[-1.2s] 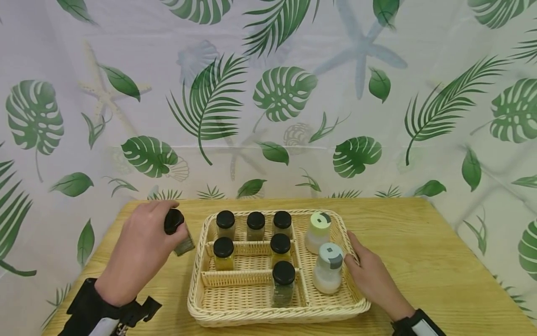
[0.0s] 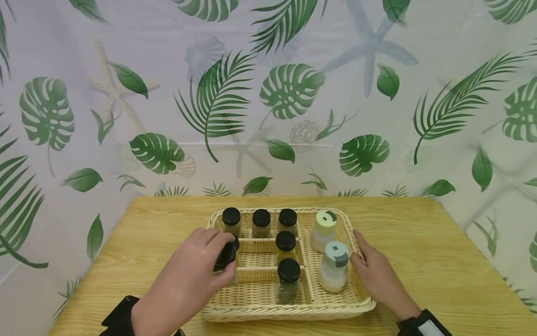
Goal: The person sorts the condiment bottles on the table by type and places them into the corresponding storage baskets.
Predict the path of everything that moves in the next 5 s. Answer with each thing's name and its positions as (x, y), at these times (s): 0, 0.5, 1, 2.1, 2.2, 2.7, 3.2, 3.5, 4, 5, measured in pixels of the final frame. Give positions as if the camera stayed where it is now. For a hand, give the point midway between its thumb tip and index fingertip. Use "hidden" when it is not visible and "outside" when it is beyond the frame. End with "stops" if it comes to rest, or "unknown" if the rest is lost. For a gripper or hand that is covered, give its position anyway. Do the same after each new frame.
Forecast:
black-lidded glass jar of green herbs: (227, 264) (233, 284) (237, 286) (240, 282) (240, 283) (234, 278) stops
cream wicker divided basket: (281, 264) (281, 264) (281, 264) (281, 264) (281, 264) (281, 264) (282, 263) (282, 263) (282, 253) (280, 228)
left hand: (245, 246) (252, 264) (255, 266) (255, 263) (256, 263) (236, 243) (221, 239) (221, 240) (224, 231) (229, 214)
right hand: (354, 231) (355, 231) (356, 232) (356, 232) (356, 232) (356, 231) (354, 229) (354, 231) (351, 223) (344, 202)

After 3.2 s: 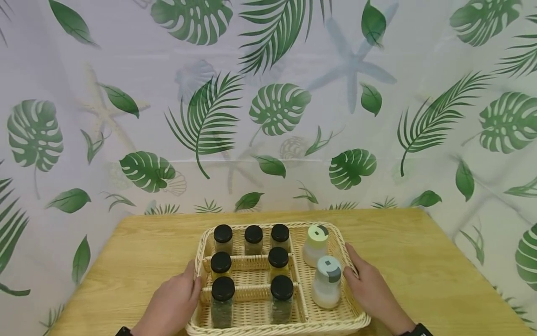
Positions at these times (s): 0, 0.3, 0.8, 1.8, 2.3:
cream wicker divided basket: (275, 281) (275, 281) (274, 270) (272, 244) (272, 239)
left hand: (212, 258) (213, 259) (216, 249) (221, 231) (222, 228)
right hand: (347, 243) (346, 244) (343, 236) (336, 215) (333, 212)

